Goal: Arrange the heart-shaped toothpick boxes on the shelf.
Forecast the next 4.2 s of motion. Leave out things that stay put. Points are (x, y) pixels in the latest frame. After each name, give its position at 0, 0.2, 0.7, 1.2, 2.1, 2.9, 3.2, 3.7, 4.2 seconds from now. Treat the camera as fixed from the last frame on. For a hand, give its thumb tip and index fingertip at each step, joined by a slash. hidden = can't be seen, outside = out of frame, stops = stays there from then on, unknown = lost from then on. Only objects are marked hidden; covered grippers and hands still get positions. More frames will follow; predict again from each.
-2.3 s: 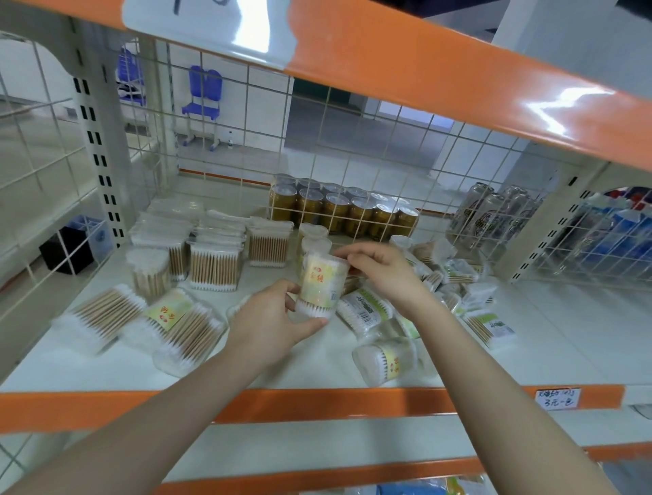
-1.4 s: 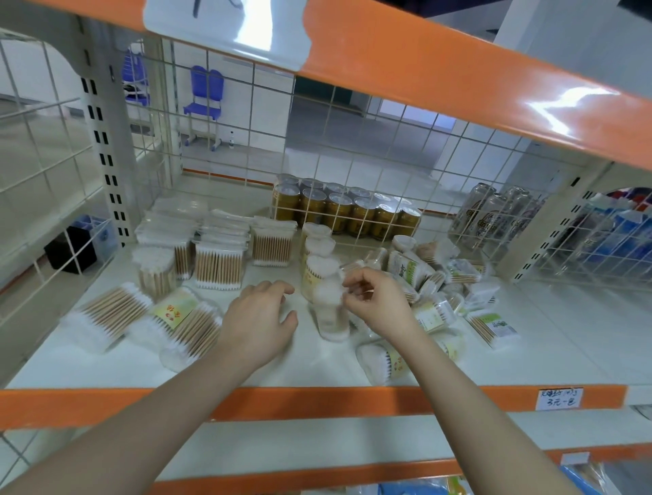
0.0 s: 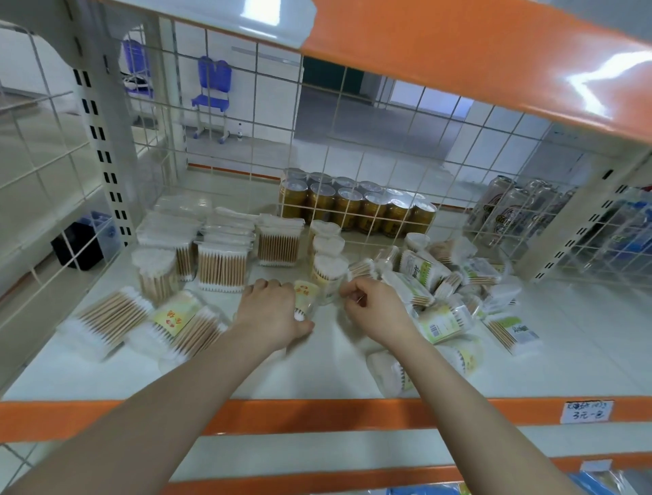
heart-shaped clear box with yellow label: (304, 300) (314, 307) (334, 312) (335, 296) (336, 300) (338, 310) (335, 321) (328, 310) (327, 308)
left hand: (315, 315)/(290, 291) (314, 322)/(299, 297) (328, 325)/(316, 298) (339, 313)/(324, 289) (346, 330)/(331, 283) (285, 306)/(288, 292) (281, 306)/(283, 290) (280, 311)/(278, 300) (258, 304)/(259, 292)
right hand: (350, 299)/(339, 292) (355, 300)/(343, 295) (376, 295)/(363, 291) (362, 267)/(348, 271) (349, 273)/(343, 264) (341, 312)/(341, 289) (348, 324)/(343, 296) (329, 310)/(338, 292) (328, 300)/(325, 274)

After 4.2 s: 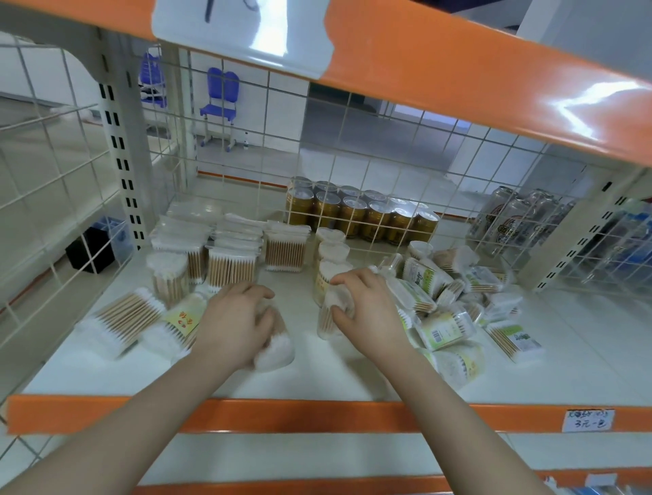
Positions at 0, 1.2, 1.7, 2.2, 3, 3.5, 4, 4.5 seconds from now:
flat cotton swab pack with green label: (377, 322) (377, 322) (377, 322) (377, 322) (379, 316) (375, 313) (389, 288) (401, 285)
left hand: (267, 306)/(269, 295) (215, 405)/(205, 350) (203, 336)/(209, 325) (314, 317)/(315, 285) (343, 307)/(339, 300) (344, 308)/(339, 302) (343, 301)/(340, 287) (341, 322)/(344, 282)
right hand: (335, 304)/(332, 278) (263, 338)/(268, 319) (270, 308)/(264, 295) (375, 306)/(368, 291) (367, 337)/(379, 307) (386, 322)/(378, 307) (399, 295)/(396, 280) (411, 271)/(404, 251)

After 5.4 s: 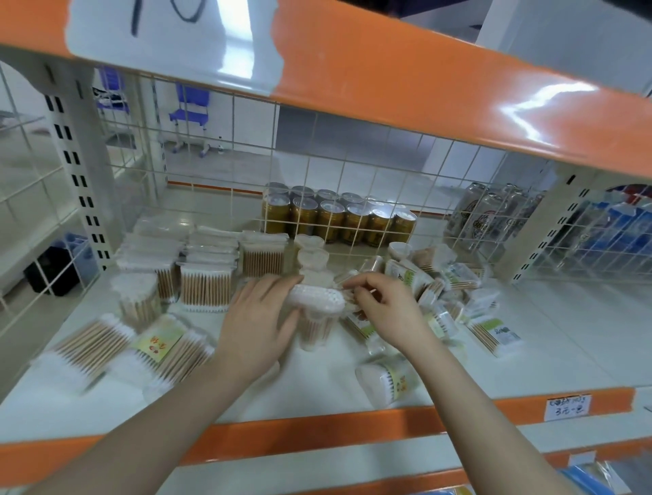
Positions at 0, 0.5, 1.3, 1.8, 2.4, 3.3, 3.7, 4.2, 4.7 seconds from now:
flat cotton swab pack with green label: (319, 300) (320, 282) (310, 288) (311, 286) (303, 281) (266, 287) (254, 294) stops
left hand: (296, 308)/(295, 285) (296, 275)/(293, 252) (282, 260)/(290, 250) (281, 262)/(290, 248) (241, 280)/(244, 253) (192, 281)/(198, 271) (190, 281)/(201, 269) (197, 283)/(208, 264) (210, 275)/(222, 239)
right hand: (356, 285)/(340, 282) (344, 301)/(331, 284) (335, 297)/(321, 289) (325, 288)/(325, 261) (311, 273)/(326, 258) (261, 263)/(263, 253) (248, 271)/(250, 259) (257, 272)/(244, 262) (256, 278)/(252, 266)

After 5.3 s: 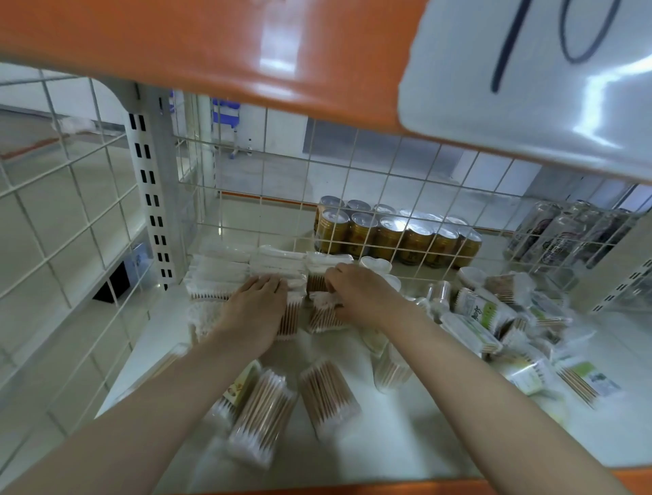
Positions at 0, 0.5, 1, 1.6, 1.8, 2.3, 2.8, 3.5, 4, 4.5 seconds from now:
flat cotton swab pack with green label: (326, 313) (325, 305) (322, 297) (339, 294) stops
flat cotton swab pack with green label: (473, 333) (473, 333) (473, 333) (473, 333) (473, 333) (440, 303) (448, 328) (443, 310) (417, 282) (372, 297)
left hand: (281, 304)/(290, 263) (281, 307)/(289, 264) (280, 304)/(290, 262) (301, 301)/(307, 276) (318, 311)/(324, 284) (387, 316)/(389, 294) (389, 324)/(390, 307) (384, 335)/(384, 318) (374, 326)/(368, 290) (355, 339)/(346, 287)
right hand: (332, 301)/(327, 284) (333, 291)/(322, 267) (322, 284)/(318, 259) (352, 273)/(344, 255) (379, 267)/(374, 253) (441, 303)/(440, 287) (467, 350)/(469, 319) (479, 331)/(477, 312) (450, 293)/(453, 268) (406, 294)/(405, 270)

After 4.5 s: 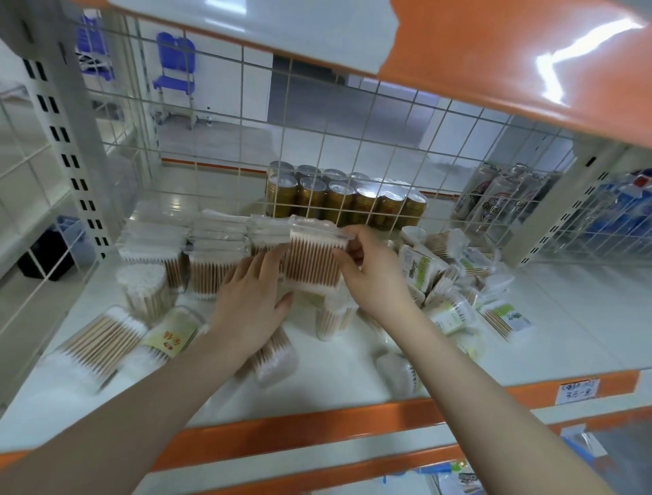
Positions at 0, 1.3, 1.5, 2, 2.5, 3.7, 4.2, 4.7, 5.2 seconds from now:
flat cotton swab pack with green label: (316, 256) (290, 258) (288, 251) (289, 254) (292, 256) (285, 265) (280, 264) (290, 269) (291, 285)
left hand: (292, 291)/(282, 243) (251, 263)/(251, 245) (250, 255)/(249, 237) (253, 259)/(260, 241) (260, 257)/(262, 251) (279, 285)/(253, 268) (274, 286)/(254, 268) (247, 283)/(239, 262) (223, 276)/(224, 270)
right hand: (336, 246)/(336, 225) (309, 257)/(315, 244) (308, 248)/(317, 244) (311, 235)/(311, 236) (315, 243)/(312, 230) (301, 236)/(289, 227) (297, 233)/(288, 227) (300, 249)/(296, 236) (280, 260)/(279, 256)

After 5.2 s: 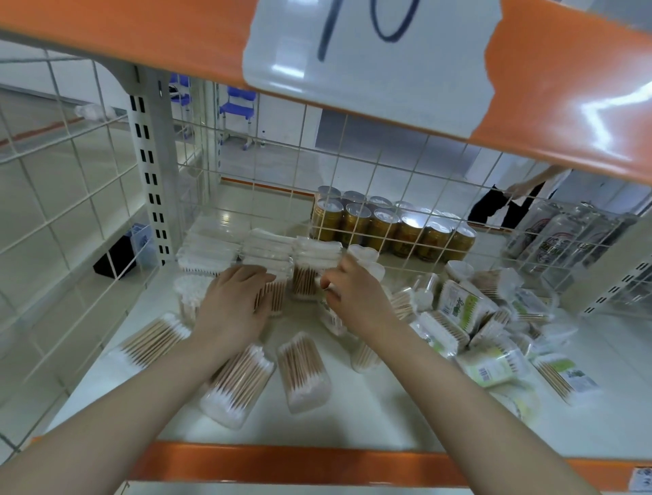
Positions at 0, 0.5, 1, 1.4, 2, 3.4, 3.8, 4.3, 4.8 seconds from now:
flat cotton swab pack with green label: (331, 310) (322, 309) (312, 296) (307, 294) (311, 288) (317, 287) stops
left hand: (267, 295)/(268, 288) (268, 291)/(275, 268) (261, 290)/(274, 257) (264, 291)/(275, 256) (265, 288)/(279, 254) (373, 304)/(375, 283) (385, 305)/(383, 284) (360, 293)/(362, 283) (379, 295)/(383, 278)
right hand: (322, 284)/(321, 280) (325, 293)/(306, 276) (322, 280)/(317, 271) (312, 284)/(310, 267) (322, 268)/(315, 257) (446, 298)/(439, 290) (453, 301)/(446, 285) (403, 299)/(395, 282) (406, 297)/(388, 284)

